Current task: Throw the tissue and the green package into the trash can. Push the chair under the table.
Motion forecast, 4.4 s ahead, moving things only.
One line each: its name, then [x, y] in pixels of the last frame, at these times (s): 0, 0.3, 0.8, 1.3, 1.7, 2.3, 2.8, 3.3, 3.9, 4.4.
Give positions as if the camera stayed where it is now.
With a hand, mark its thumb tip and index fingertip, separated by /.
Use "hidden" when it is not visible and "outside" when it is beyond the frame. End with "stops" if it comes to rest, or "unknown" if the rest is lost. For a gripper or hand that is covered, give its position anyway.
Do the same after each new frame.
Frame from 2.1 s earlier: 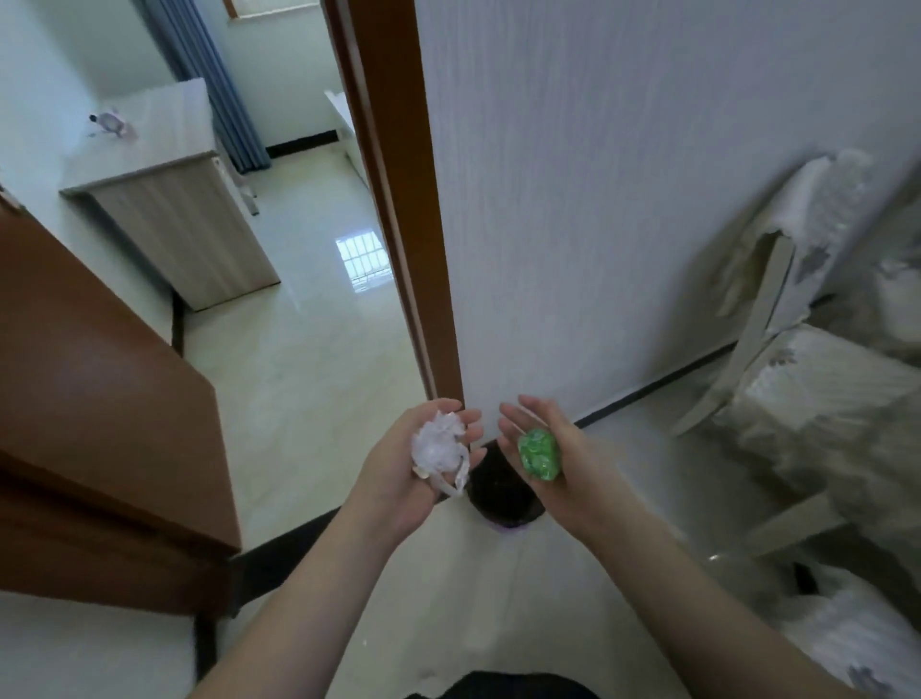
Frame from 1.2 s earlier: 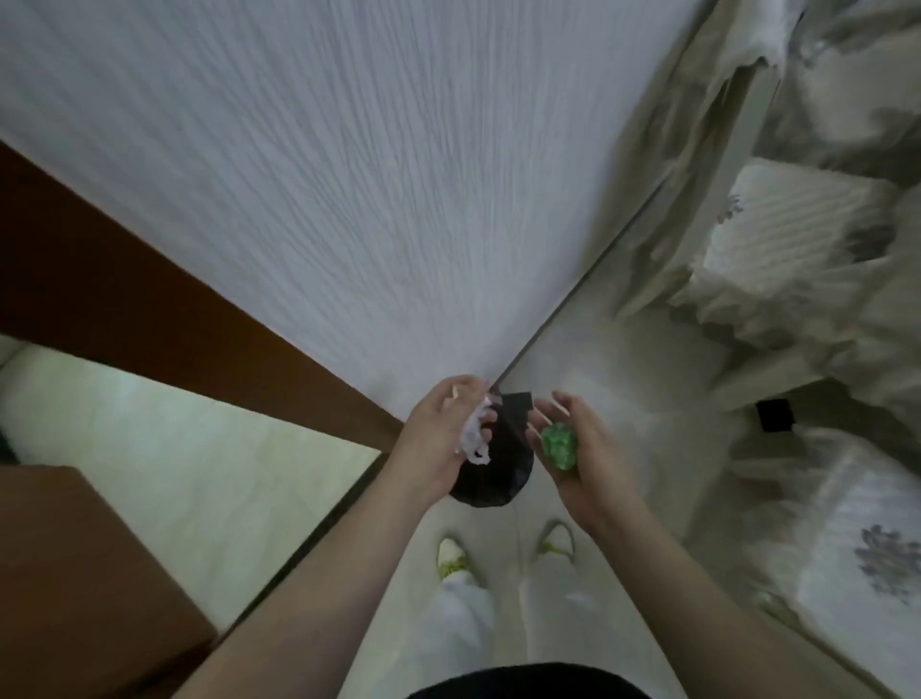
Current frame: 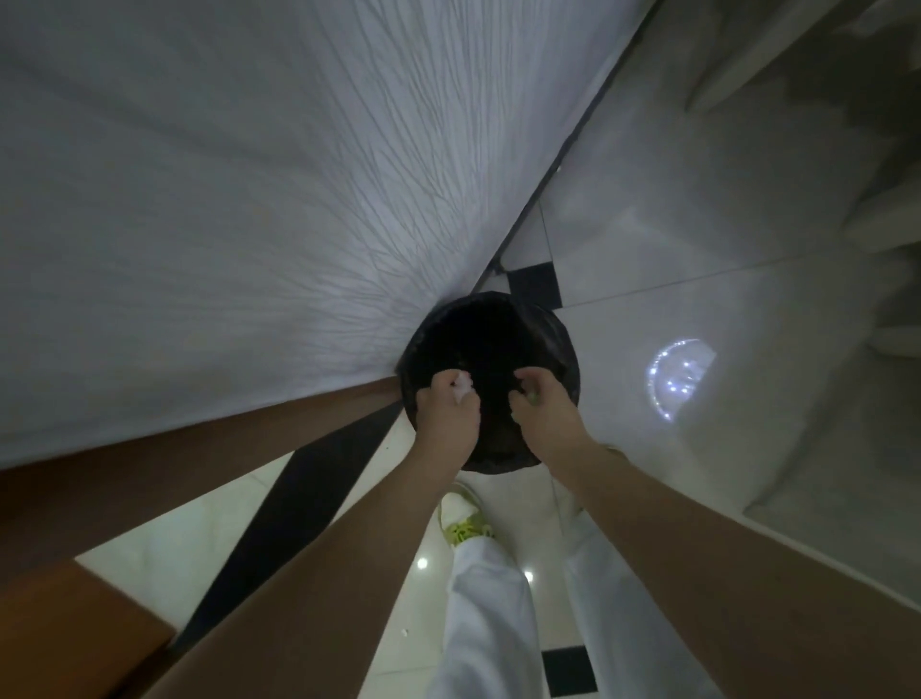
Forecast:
crumpled white tissue: [460, 386] [470, 374] [510, 363] [510, 363] hidden hidden hidden hidden hidden hidden
small green package: [530, 392] [508, 386] [472, 377] [472, 377] hidden hidden hidden hidden hidden hidden
left hand: [470, 385]/[471, 380] [478, 384]/[451, 345] [481, 405]/[457, 374] [472, 635]/[437, 515] unknown
right hand: [514, 391]/[516, 374] [520, 396]/[527, 367] [544, 408]/[546, 370] [587, 595]/[582, 474] unknown

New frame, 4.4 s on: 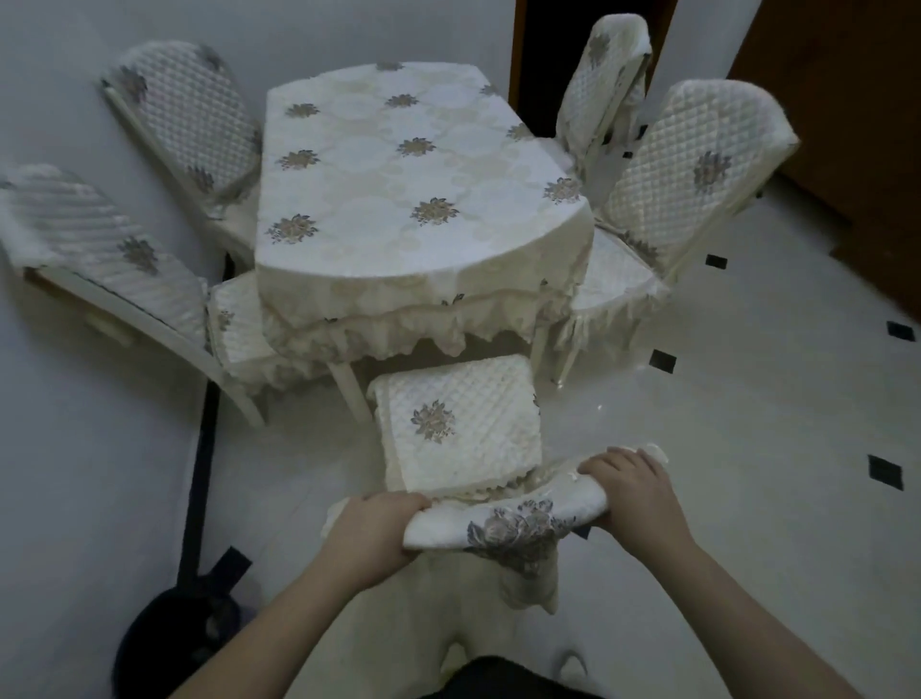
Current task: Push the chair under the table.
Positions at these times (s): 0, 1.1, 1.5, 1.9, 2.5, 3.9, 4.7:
dining chair with quilted white cover: [486, 490] [480, 435] [473, 407] [472, 400] [478, 398] [476, 386] [487, 378]
left hand: [424, 539]/[436, 507] [438, 445]/[439, 418] [418, 406]/[420, 381] [417, 396]/[420, 372] [424, 402]/[419, 383] [412, 388]/[409, 377] [418, 383]/[416, 375]
right hand: [579, 535]/[580, 487] [566, 422]/[562, 391] [535, 381]/[535, 358] [536, 373]/[537, 352] [540, 371]/[539, 351] [536, 360]/[534, 339] [545, 358]/[546, 341]

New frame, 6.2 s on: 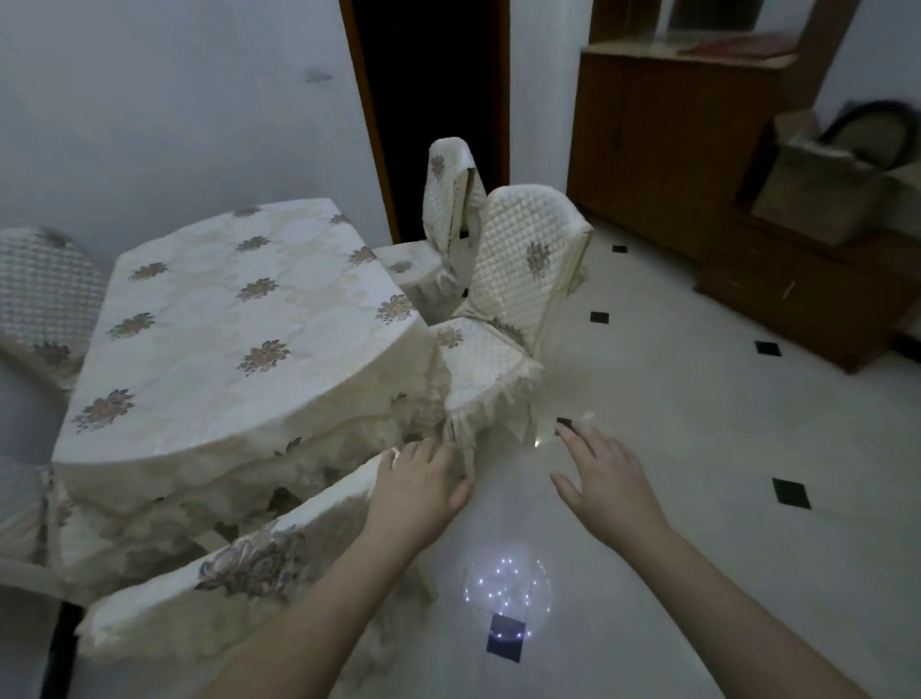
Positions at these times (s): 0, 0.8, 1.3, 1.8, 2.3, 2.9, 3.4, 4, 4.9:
left hand: [468, 480]/[447, 460] [647, 374]/[635, 354] [691, 311]/[676, 300] [710, 239]/[690, 232] [648, 194]/[629, 188] [617, 180]/[597, 180] [560, 181]/[540, 190] [541, 189]/[521, 204] [574, 225]/[567, 224]
right hand: [556, 480]/[563, 436] [689, 399]/[698, 393] [736, 321]/[741, 319] [764, 250]/[764, 251] [682, 193]/[682, 195] [644, 167]/[638, 169] [568, 172]/[554, 164] [523, 193]/[506, 191] [535, 198]/[527, 202]

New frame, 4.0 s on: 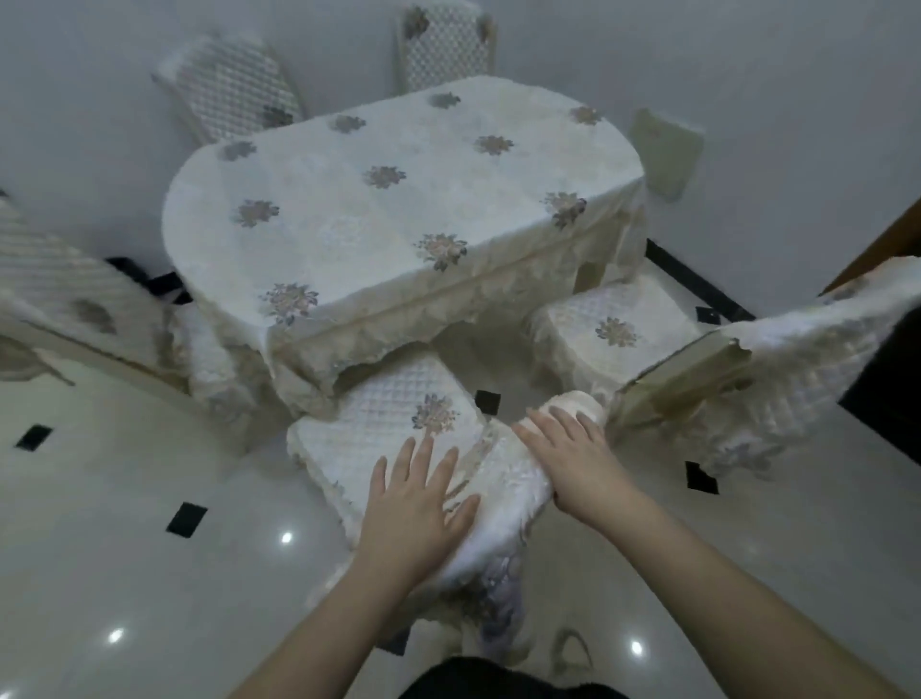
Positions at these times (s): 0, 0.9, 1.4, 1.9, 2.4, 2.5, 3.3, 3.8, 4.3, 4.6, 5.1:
dining chair with quilted white cover: [453, 483] [442, 496] [467, 511] [468, 486] [463, 443] [458, 435] [435, 399] [434, 398] [424, 405] [420, 404] [421, 413]
left hand: [473, 493]/[452, 449] [426, 611]/[422, 589] [415, 625]/[419, 618] [414, 569]/[417, 558] [426, 479]/[425, 460] [423, 457]/[418, 441] [383, 380]/[380, 362] [384, 373]/[381, 354] [377, 376]/[377, 373] [375, 381]/[378, 378] [369, 398]/[379, 392]
right hand: [556, 464]/[520, 412] [546, 501]/[542, 484] [571, 546]/[567, 530] [561, 501]/[544, 482] [543, 411]/[521, 399] [534, 397]/[514, 386] [488, 337]/[473, 330] [485, 333]/[469, 329] [488, 339]/[475, 335] [494, 338]/[477, 340] [502, 351]/[475, 351]

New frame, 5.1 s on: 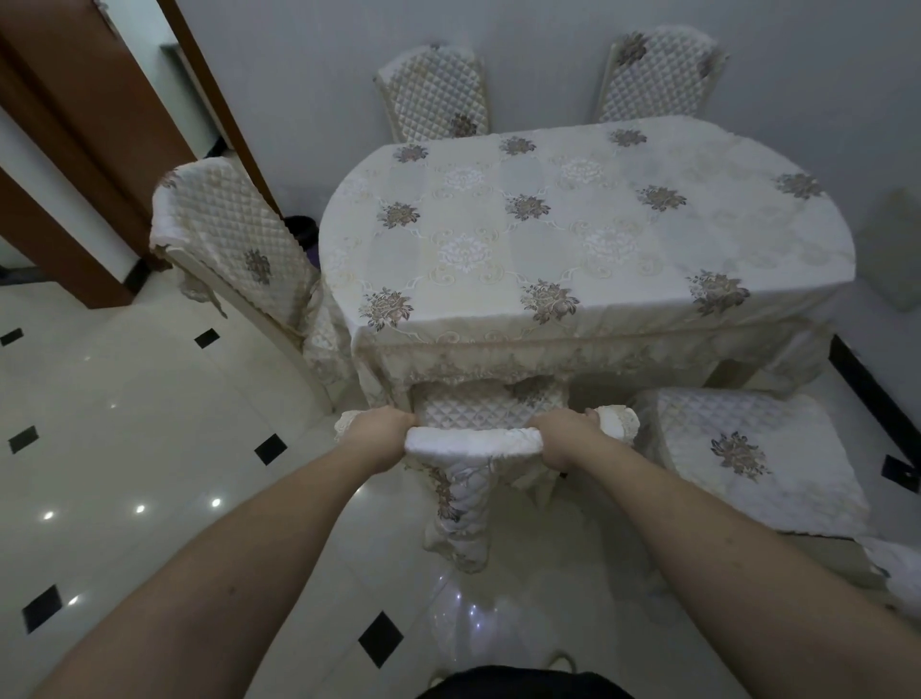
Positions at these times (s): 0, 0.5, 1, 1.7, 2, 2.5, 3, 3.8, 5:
dining chair with quilted white cover: [475, 453] [480, 449] [487, 437] [499, 439] [501, 438] [487, 453] [508, 446] stops
dining chair with quilted white cover: [777, 497] [777, 497] [777, 497] [777, 497] [777, 497] [777, 497] [777, 497] [777, 497] [765, 529]
left hand: [396, 439]/[412, 435] [394, 423]/[409, 421] [422, 437]/[432, 400] [441, 428]/[440, 398] [435, 428]/[438, 401] [529, 433]/[538, 392] [886, 577]/[898, 503] outside outside
right hand: [551, 445]/[525, 431] [550, 436]/[531, 428] [556, 429]/[553, 380] [560, 425]/[558, 387] [568, 427]/[584, 379] [646, 480]/[675, 425] outside outside outside

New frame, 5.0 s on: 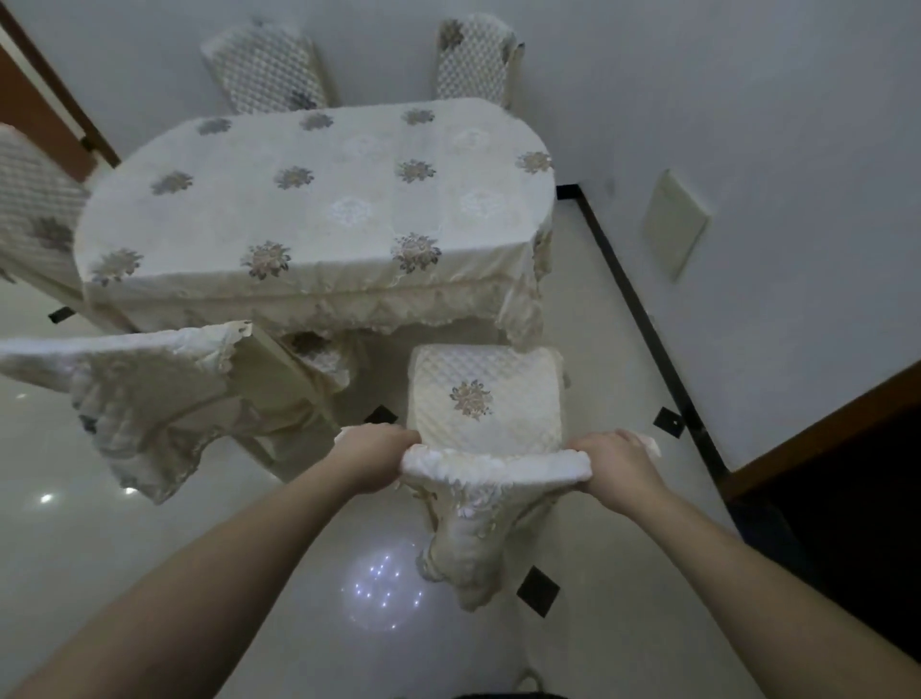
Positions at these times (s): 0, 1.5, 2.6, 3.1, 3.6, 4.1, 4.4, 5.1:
dining chair with quilted white cover: [486, 461] [403, 384] [400, 354] [394, 352] [398, 353] [400, 355] [398, 350] [401, 347]
left hand: [404, 463]/[410, 457] [316, 366]/[334, 364] [323, 330]/[330, 333] [325, 327]/[336, 323] [319, 329]/[336, 326] [324, 328]/[340, 329] [320, 322]/[333, 323] [320, 330]/[333, 309]
right hand: [576, 470]/[569, 469] [466, 365]/[467, 358] [459, 330]/[451, 325] [458, 329]/[456, 323] [460, 333]/[457, 320] [469, 332]/[463, 323] [463, 324]/[458, 317] [458, 327]/[462, 301]

